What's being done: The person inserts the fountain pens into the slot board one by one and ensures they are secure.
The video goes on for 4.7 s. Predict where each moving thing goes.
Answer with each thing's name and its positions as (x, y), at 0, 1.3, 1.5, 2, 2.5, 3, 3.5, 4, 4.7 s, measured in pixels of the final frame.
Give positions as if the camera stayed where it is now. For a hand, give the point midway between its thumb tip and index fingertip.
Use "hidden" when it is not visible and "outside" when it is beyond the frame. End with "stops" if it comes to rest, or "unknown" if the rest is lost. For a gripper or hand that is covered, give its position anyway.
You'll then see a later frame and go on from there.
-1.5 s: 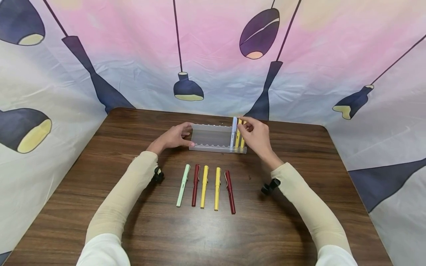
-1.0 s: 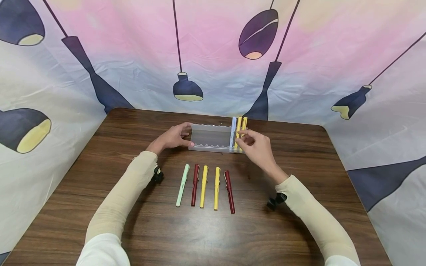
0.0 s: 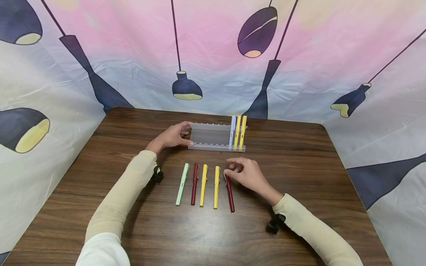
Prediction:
dark red fountain pen: (230, 191) (230, 191) (230, 191) (232, 191) (232, 189) (234, 187) (235, 180) (237, 169) (235, 148)
right hand: (220, 167) (218, 175) (219, 175) (221, 175) (223, 173) (224, 170) (227, 162) (230, 151) (230, 132)

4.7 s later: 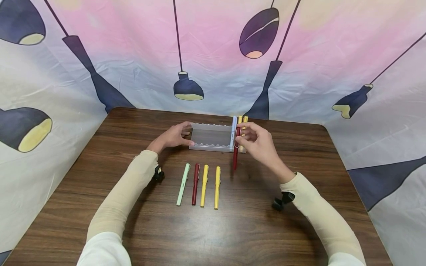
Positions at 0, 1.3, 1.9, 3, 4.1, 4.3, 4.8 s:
dark red fountain pen: (236, 149) (231, 130) stops
right hand: (231, 132) (228, 117) (225, 119) (224, 119) (223, 117) (224, 118) (225, 123)

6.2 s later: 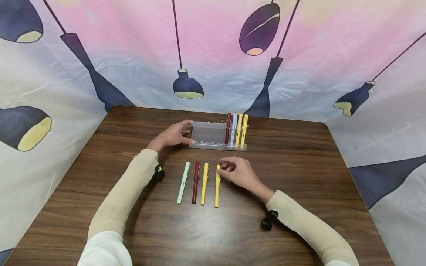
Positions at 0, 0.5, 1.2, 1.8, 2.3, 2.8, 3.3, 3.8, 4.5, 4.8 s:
yellow fountain pen: (218, 186) (218, 186) (216, 185) (216, 187) (218, 185) (219, 184) (219, 182) (222, 170) (223, 151) (223, 142)
right hand: (213, 167) (212, 170) (209, 170) (208, 171) (209, 170) (210, 169) (209, 166) (213, 153) (214, 134) (215, 125)

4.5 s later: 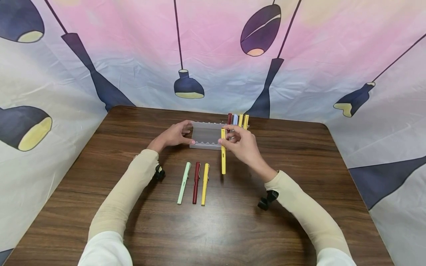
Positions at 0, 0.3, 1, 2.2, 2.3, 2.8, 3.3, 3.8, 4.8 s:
yellow fountain pen: (224, 151) (224, 142) (224, 129) stops
right hand: (215, 134) (216, 125) (217, 114) (217, 115) (217, 116) (217, 118) (218, 117) (217, 114) (219, 117)

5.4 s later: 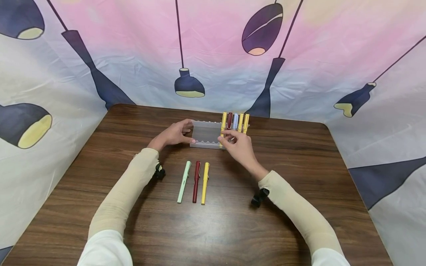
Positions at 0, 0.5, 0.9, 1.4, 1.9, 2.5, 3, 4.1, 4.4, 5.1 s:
yellow fountain pen: (205, 183) (205, 183) (205, 183) (205, 183) (205, 183) (205, 184) (207, 182) (211, 171) (214, 164) (220, 139)
right hand: (214, 136) (206, 152) (201, 162) (199, 167) (197, 169) (197, 170) (199, 169) (203, 155) (205, 147) (213, 122)

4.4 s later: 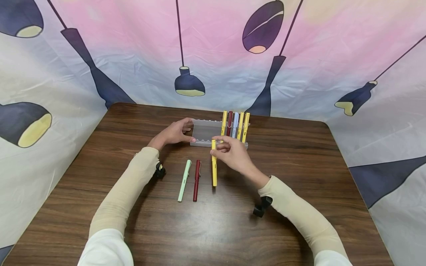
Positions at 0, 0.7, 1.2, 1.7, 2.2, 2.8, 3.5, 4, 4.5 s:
yellow fountain pen: (214, 163) (220, 138) (221, 128) stops
right hand: (205, 146) (213, 121) (214, 112) stops

